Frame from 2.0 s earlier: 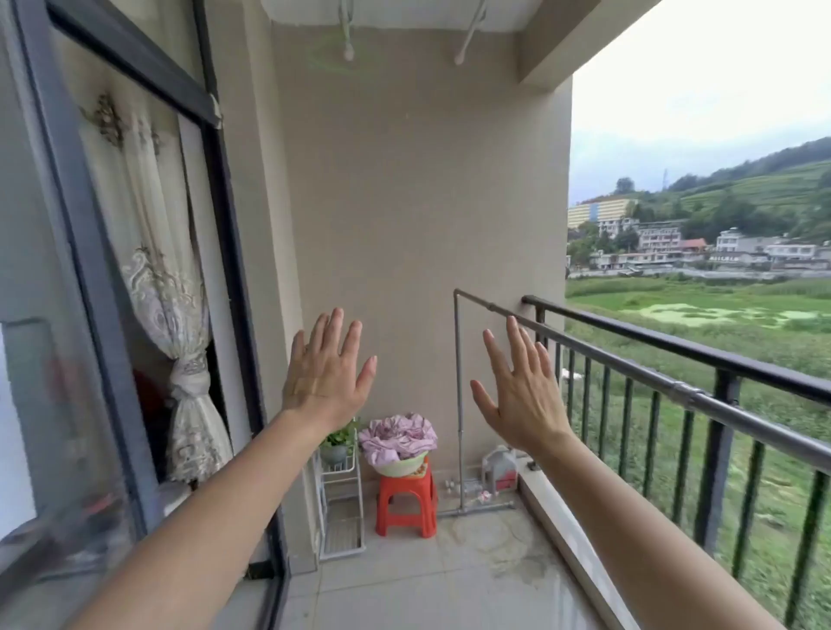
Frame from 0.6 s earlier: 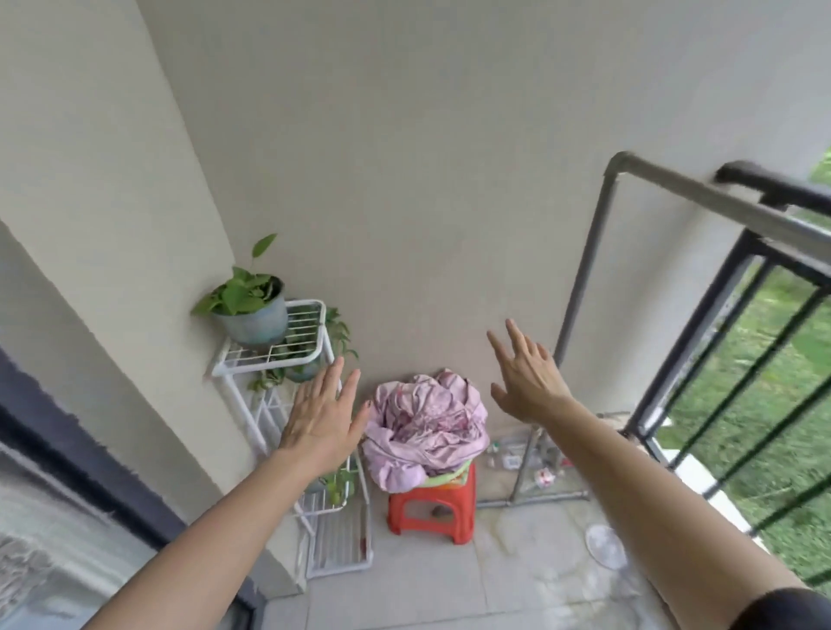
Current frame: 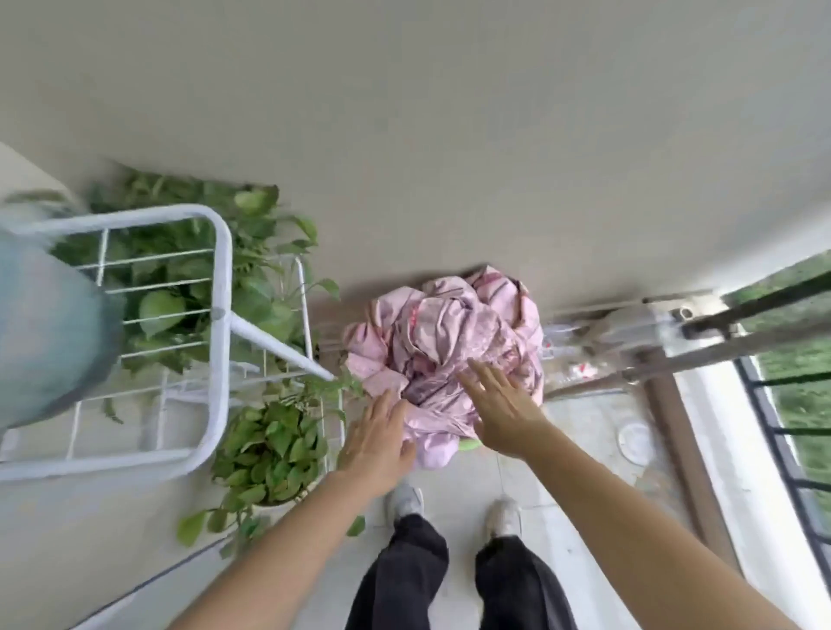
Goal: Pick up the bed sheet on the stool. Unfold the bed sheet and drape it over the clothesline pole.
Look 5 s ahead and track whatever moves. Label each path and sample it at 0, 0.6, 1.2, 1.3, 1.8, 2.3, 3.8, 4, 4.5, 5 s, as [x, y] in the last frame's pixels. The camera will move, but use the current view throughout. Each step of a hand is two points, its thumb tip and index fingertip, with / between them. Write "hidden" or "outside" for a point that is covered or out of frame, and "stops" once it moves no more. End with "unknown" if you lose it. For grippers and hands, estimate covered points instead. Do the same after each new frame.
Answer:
pink patterned bed sheet: [445, 351] [448, 339] [463, 337] [463, 335] [557, 267] [774, 199] outside outside hidden hidden
left hand: [415, 437]/[404, 393] [421, 432]/[405, 409] [443, 378]/[447, 369] [445, 372]/[455, 358] [521, 187]/[522, 98] outside/[800, 101] unknown
right hand: [482, 418]/[459, 369] [477, 383]/[465, 367] [487, 393]/[506, 326] [484, 391]/[521, 313] [786, 77]/outside unknown

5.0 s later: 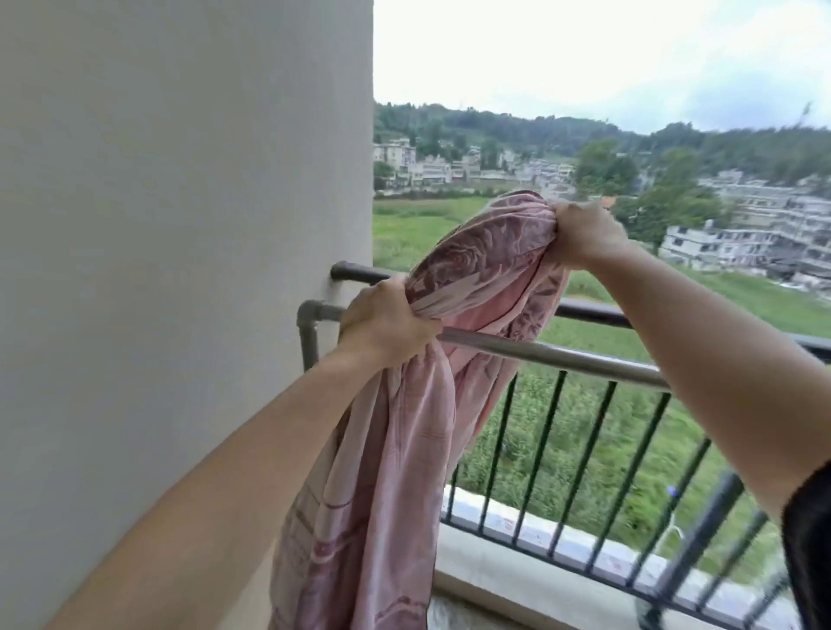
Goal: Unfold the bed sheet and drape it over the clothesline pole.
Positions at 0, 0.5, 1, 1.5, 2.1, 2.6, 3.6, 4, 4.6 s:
pink patterned bed sheet: [415, 403] [612, 520] outside outside outside outside [622, 507] [550, 462] [449, 441]
left hand: [441, 313]/[423, 299] [596, 438]/[576, 400] outside outside/[799, 457] outside [592, 347]/[599, 364] [452, 312]/[460, 324] [375, 307]/[382, 320] [275, 303]/[279, 324]
right hand: [551, 240]/[551, 231] [692, 354]/[676, 358] outside outside outside outside [507, 347]/[491, 365] [428, 287]/[441, 309] [345, 306]/[346, 307]

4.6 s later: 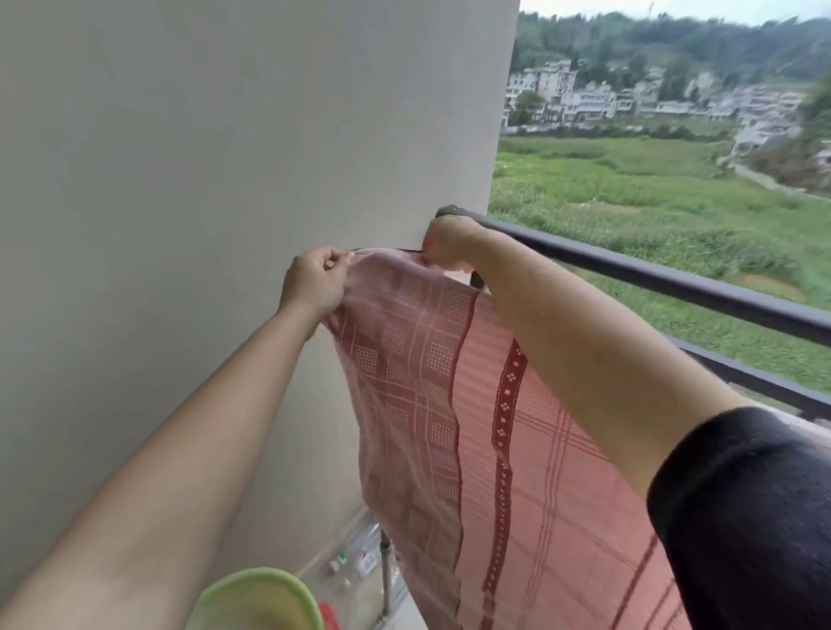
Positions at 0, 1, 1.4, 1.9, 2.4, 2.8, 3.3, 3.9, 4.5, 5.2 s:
pink patterned bed sheet: [526, 455] [559, 513] [560, 506] [564, 509] [608, 545] outside outside outside hidden hidden
left hand: [349, 248]/[350, 273] [304, 339]/[309, 341] [313, 337]/[322, 336] [333, 264]/[339, 283] [388, 242]/[385, 260] [362, 247]/[354, 250] outside outside unknown
right hand: [431, 261]/[433, 262] [410, 279]/[449, 281] [409, 277]/[450, 284] [454, 267]/[472, 287] [486, 323]/[525, 312] [717, 446]/[830, 450] outside unknown

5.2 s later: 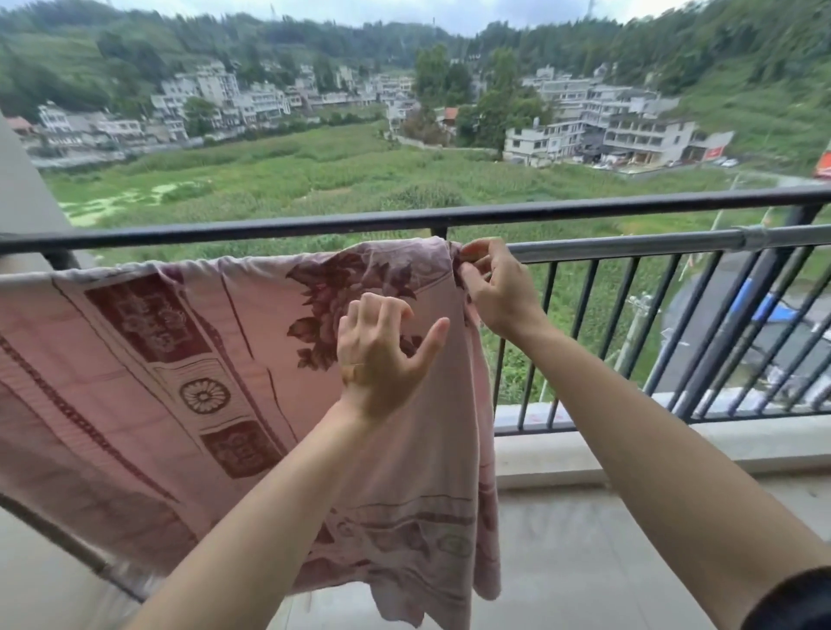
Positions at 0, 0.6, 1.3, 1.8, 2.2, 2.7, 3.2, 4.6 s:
pink patterned bed sheet: [292, 409] [330, 406] [276, 372] [343, 357] [398, 347] [481, 373] [613, 391] [760, 378]
left hand: [438, 318]/[403, 323] [375, 242]/[387, 259] [323, 219]/[301, 239] [344, 237]/[355, 249] [335, 142]/[356, 171] [320, 300]/[318, 320] [664, 309]/[642, 309] outside
right hand: [468, 261]/[466, 252] [440, 220]/[445, 235] [386, 242]/[375, 233] [376, 211]/[358, 221] [396, 212]/[379, 215] [566, 132]/[555, 163] [676, 224]/[653, 238] outside

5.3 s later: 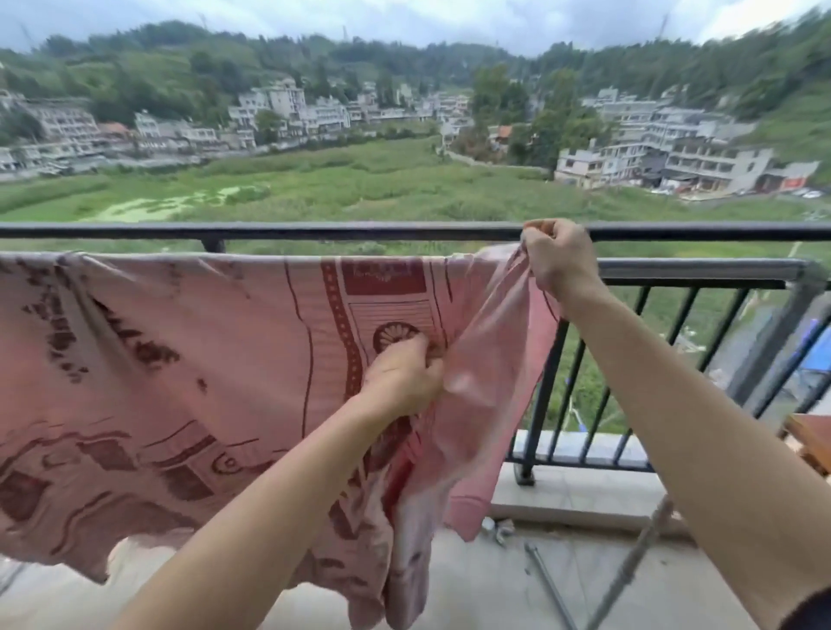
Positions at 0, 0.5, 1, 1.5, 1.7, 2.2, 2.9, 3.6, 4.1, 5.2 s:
pink patterned bed sheet: [260, 403] [355, 412] [310, 440] [283, 459] [324, 455] [471, 420] [490, 394] [684, 401] [744, 420] [808, 418]
left hand: [436, 354]/[434, 353] [581, 363]/[516, 334] [459, 396]/[461, 408] [442, 381]/[431, 354] [487, 361]/[492, 330] [541, 364]/[527, 369] [632, 262]/[633, 253] [782, 229]/[755, 232] [766, 311]/[743, 317] outside
right hand: [525, 234]/[522, 230] [555, 277]/[569, 258] [556, 319]/[556, 301] [510, 331]/[507, 328] [523, 318]/[534, 304] [616, 308]/[602, 297] [619, 211]/[598, 218] [711, 197]/[692, 206] [757, 238]/[739, 245] [800, 277]/[790, 290]

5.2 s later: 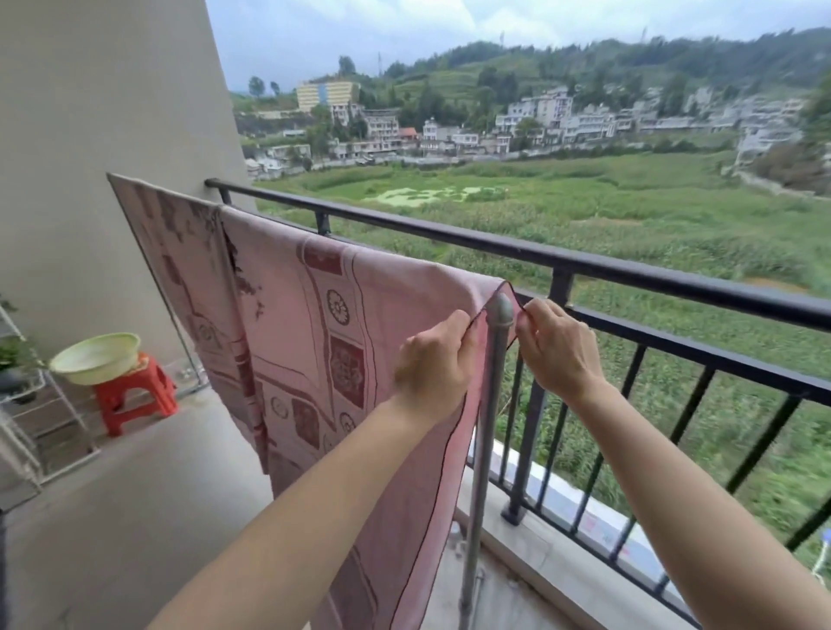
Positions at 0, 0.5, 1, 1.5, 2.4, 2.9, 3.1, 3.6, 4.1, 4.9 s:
pink patterned bed sheet: [312, 370] [314, 355] [334, 360] [334, 360] [190, 260] [182, 272] [178, 272] [169, 264] [166, 245] [143, 227]
left hand: [474, 324]/[466, 343] [429, 345]/[437, 337] [222, 279]/[218, 249] [175, 254]/[171, 232] [202, 206]/[208, 201] [178, 186]/[186, 188] [175, 192]/[186, 194] [165, 199]/[173, 186] [142, 183]/[154, 186] [117, 177]/[127, 177]
right hand: [521, 314]/[529, 329] [534, 320]/[511, 300] [274, 232]/[291, 219] [229, 228]/[245, 218] [218, 209]/[224, 208] [231, 207]/[241, 210] [227, 210]/[240, 212] [208, 211]/[226, 199] [165, 192]/[178, 194] [147, 184]/[155, 191]

